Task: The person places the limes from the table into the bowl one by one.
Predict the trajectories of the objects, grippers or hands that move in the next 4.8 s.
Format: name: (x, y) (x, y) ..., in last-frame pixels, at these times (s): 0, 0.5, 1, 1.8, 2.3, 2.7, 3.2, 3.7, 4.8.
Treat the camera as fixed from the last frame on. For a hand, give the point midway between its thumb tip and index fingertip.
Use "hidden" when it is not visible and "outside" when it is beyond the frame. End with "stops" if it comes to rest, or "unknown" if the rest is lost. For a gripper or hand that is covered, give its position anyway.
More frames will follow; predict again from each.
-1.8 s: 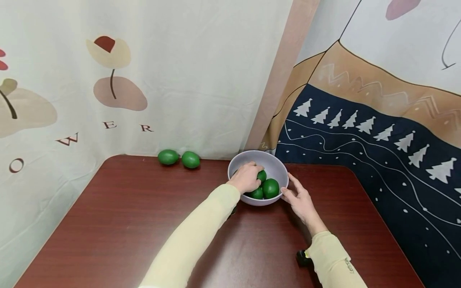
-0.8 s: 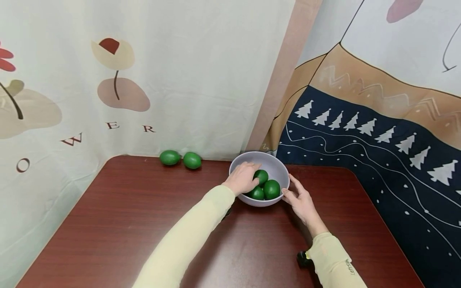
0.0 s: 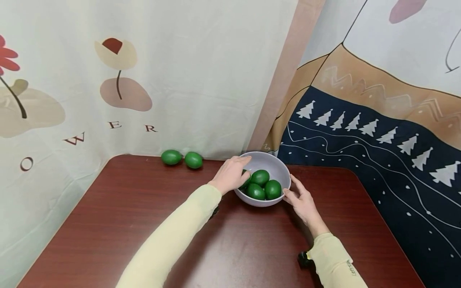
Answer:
left hand: (245, 165) (234, 162) (224, 160) (211, 160) (206, 160) (200, 159) (193, 158) (190, 159) (193, 164)

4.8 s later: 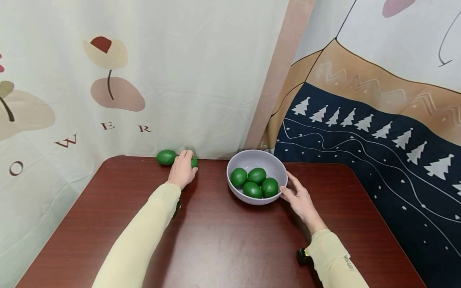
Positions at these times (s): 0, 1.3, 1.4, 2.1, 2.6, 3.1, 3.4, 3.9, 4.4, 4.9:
green lime: (191, 162) (193, 163) (193, 163) (199, 160) (206, 157) (213, 155) (216, 154) (222, 153) (230, 153) (239, 155)
left hand: (189, 163) (190, 163) (191, 163) (197, 160) (203, 157) (209, 155) (211, 154) (216, 153) (225, 153) (234, 155)

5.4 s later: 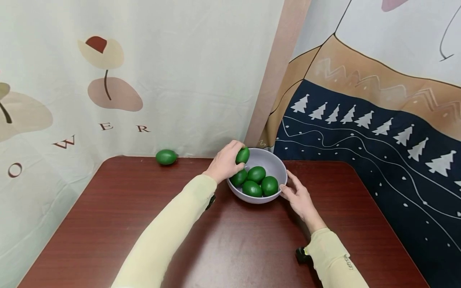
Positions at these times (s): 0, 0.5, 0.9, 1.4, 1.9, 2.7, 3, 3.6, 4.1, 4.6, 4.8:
green lime: (242, 156) (247, 156) (249, 156) (250, 158) (251, 160) (250, 163) (250, 163) (249, 164) stops
left hand: (239, 156) (244, 158) (245, 157) (248, 160) (249, 162) (246, 164) (246, 166) (246, 163) (239, 162) (228, 161) (223, 160)

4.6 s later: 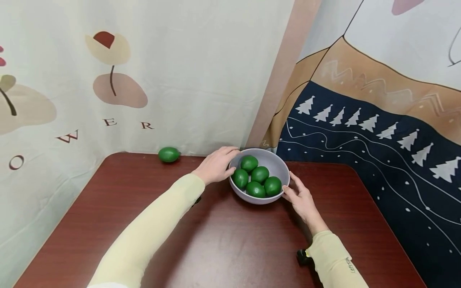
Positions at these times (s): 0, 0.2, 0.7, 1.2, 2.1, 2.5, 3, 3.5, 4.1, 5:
green lime: (169, 154) (169, 154) (169, 154) (169, 154) (169, 154) (169, 154) (169, 154) (169, 154) (172, 156) (180, 161)
left hand: (231, 160) (226, 159) (216, 159) (205, 158) unknown

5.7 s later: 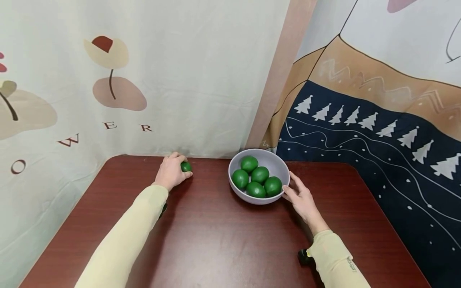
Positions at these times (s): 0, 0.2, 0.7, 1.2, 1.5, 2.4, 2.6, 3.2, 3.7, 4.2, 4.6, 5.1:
green lime: (184, 167) (185, 169) (191, 174) (197, 177) (199, 176) (206, 168) (209, 165) (217, 160) (224, 158) (233, 156) (240, 154) (248, 151)
left hand: (183, 167) (184, 169) (189, 173) (194, 177) (197, 175) (204, 167) (207, 164) (215, 158) (223, 156) (232, 154) (239, 152) (246, 150)

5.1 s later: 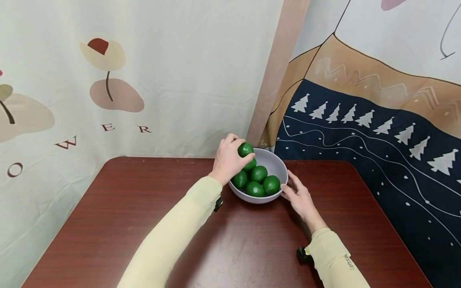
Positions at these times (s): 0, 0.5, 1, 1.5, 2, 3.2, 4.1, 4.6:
green lime: (244, 150) (249, 149) (252, 150) (255, 152) (262, 155) (274, 162) (275, 164) (274, 167)
left hand: (244, 149) (249, 149) (252, 151) (254, 151) (261, 153) (272, 160) (273, 162) (270, 164)

